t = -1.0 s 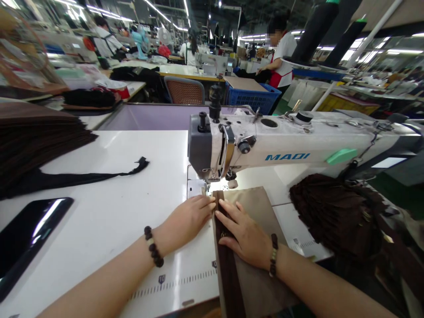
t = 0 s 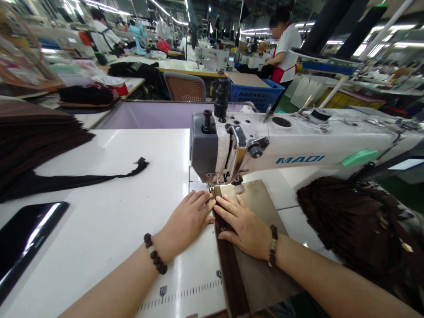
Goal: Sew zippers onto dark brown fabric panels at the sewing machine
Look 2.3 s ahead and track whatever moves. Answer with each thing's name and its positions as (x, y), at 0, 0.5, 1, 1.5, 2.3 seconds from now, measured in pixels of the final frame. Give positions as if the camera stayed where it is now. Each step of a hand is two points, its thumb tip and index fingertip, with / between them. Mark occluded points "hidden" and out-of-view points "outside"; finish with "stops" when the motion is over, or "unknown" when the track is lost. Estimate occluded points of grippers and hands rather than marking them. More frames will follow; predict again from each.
brown fabric panel with zipper: (249, 240) (246, 236) (250, 238) (253, 241) (243, 223)
left hand: (212, 216)/(216, 202) (212, 237)/(220, 227) (219, 313)/(231, 300) (161, 288)/(178, 270) outside

